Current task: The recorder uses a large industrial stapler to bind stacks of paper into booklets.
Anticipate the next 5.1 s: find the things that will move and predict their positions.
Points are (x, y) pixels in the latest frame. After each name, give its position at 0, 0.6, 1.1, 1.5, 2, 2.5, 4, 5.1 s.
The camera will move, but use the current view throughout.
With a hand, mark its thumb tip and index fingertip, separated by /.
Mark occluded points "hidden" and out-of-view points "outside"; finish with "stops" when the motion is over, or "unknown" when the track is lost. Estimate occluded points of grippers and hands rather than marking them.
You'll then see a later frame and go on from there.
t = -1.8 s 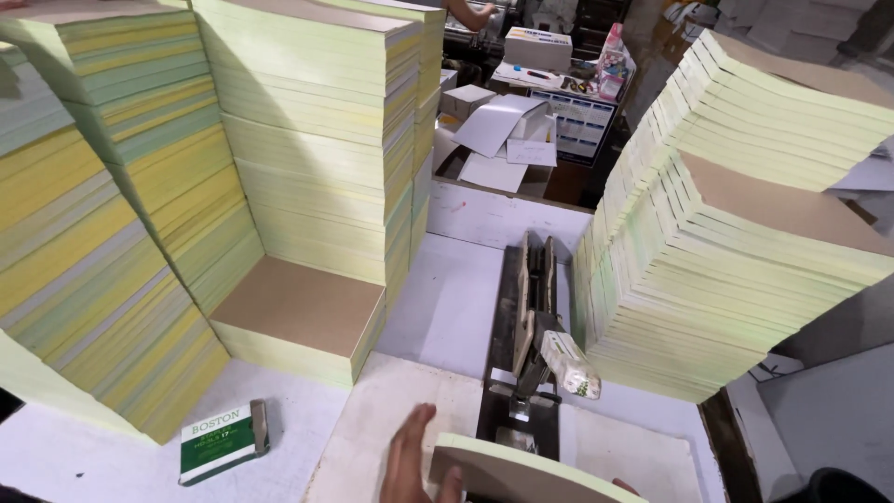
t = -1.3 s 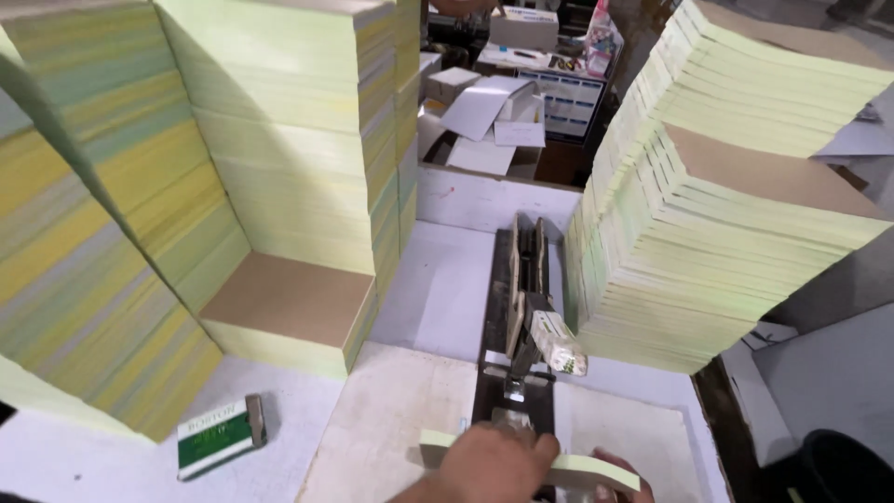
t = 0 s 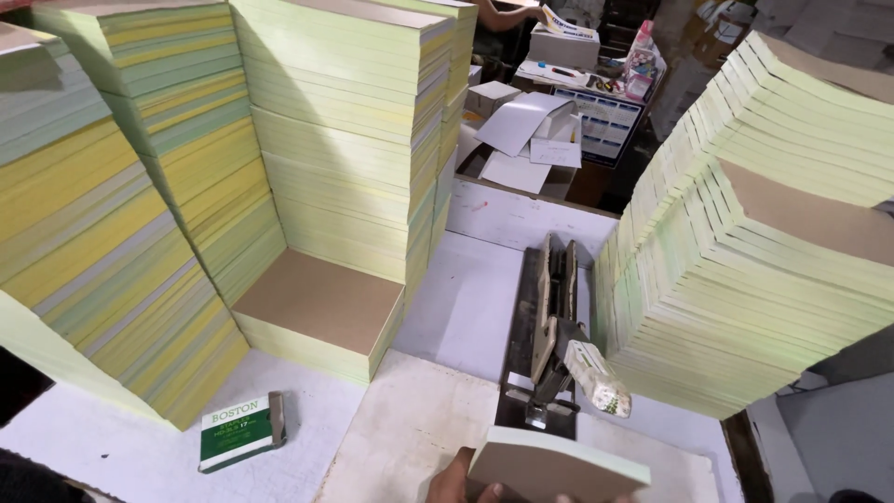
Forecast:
paper booklet with brown cover: (556, 471) (515, 457) (530, 442) (537, 458) (543, 459) (553, 448) (546, 486) (543, 449)
left hand: (495, 481)/(487, 453) (484, 466)/(459, 419) (477, 440)/(473, 423) (477, 447)/(475, 426) (476, 450)/(455, 403) (464, 437)/(456, 394) (465, 456)/(457, 454) (541, 447)/(551, 426)
right hand: (584, 487)/(613, 452) (569, 449)/(557, 415) (627, 477)/(632, 456) (631, 482)/(634, 462) (624, 492)/(647, 455) (630, 485)/(643, 451) (627, 502)/(633, 490) outside

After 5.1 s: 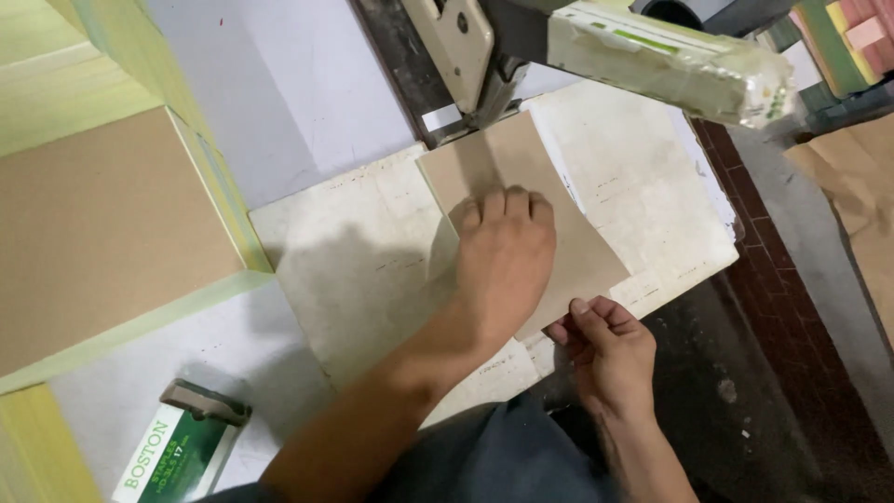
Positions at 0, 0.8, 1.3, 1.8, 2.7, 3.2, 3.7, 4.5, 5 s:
paper booklet with brown cover: (524, 224) (524, 228) (520, 228) (516, 232) (520, 221) (540, 229) (543, 227) (520, 197) (552, 224)
left hand: (533, 230)/(529, 198) (530, 204)/(516, 162) (529, 203)/(512, 162) (529, 202)/(510, 160) (537, 182)/(513, 127) (554, 191)/(531, 139) (547, 181)/(512, 129) (498, 193)/(467, 141) (542, 190)/(514, 141)
right hand: (580, 305)/(574, 306) (579, 308)/(574, 309) (576, 310)/(570, 312) (574, 318)/(567, 318) (606, 300)/(575, 297) (554, 169)/(537, 137) (551, 138)/(537, 113) (551, 146)/(538, 106) (533, 144)/(518, 120)

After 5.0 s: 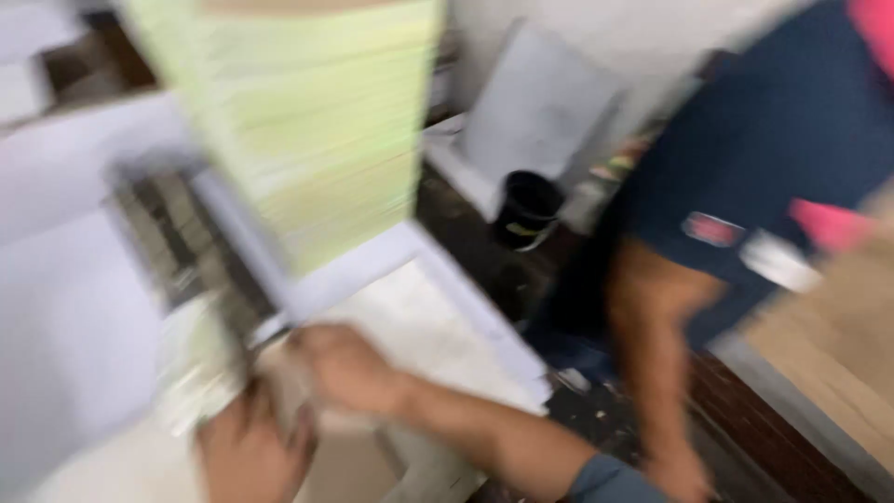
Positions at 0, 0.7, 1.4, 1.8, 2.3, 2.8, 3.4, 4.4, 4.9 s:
paper booklet with brown cover: (328, 440) (297, 430) (300, 432) (287, 433) (277, 426) (284, 424) (283, 421) (310, 408) (311, 409)
stapler lever with taped handle: (198, 363) (198, 363) (198, 363) (198, 363) (206, 366) (199, 391) (235, 357) (245, 328) (245, 328)
left hand: (305, 411)/(267, 372) (302, 393)/(258, 359) (306, 398)/(265, 356) (293, 396)/(252, 362) (286, 395)/(253, 367) (292, 415)/(266, 363) (289, 389)/(255, 358) (243, 421)/(238, 429) (254, 427)/(237, 415)
right hand: (308, 362)/(296, 342) (306, 348)/(299, 331) (295, 336)/(293, 309) (292, 329)/(300, 307) (280, 370)/(302, 352) (262, 384)/(283, 379) (269, 321)/(282, 337) (352, 368)/(350, 341) (350, 366)/(344, 338)

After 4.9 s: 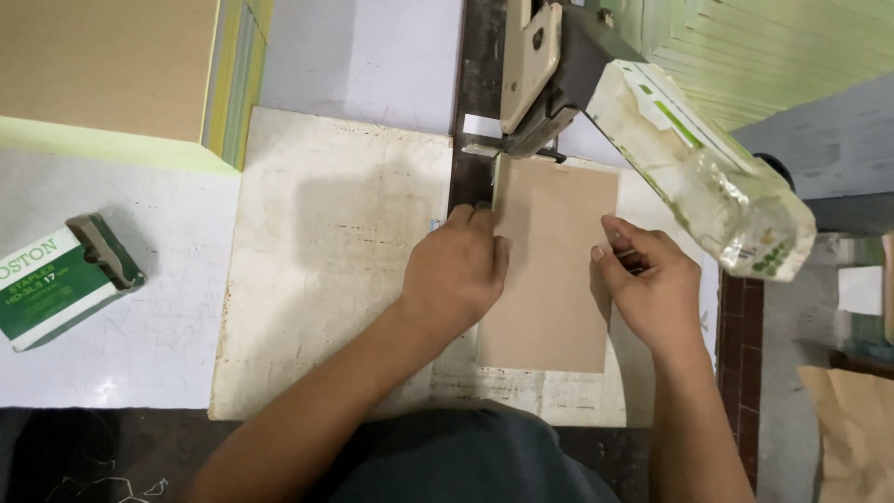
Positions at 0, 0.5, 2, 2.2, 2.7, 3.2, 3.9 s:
paper booklet with brown cover: (549, 265) (540, 262) (519, 263) (512, 264) (500, 261) (493, 266) (483, 242)
stapler lever with taped handle: (691, 165) (695, 151) (747, 167) (747, 167) (747, 167) (747, 167) (594, 199)
left hand: (504, 247)/(489, 223) (518, 367)/(528, 311) (526, 384)/(530, 316) (514, 383)/(515, 316) (504, 381)/(506, 316) (542, 242)/(543, 188) (527, 221)/(520, 166)
right hand: (601, 250)/(611, 219) (699, 102)/(683, 122) (579, 233)/(588, 208) (571, 232)/(576, 207) (561, 235)/(566, 207) (789, 74)/(752, 98) (578, 187)/(595, 191)

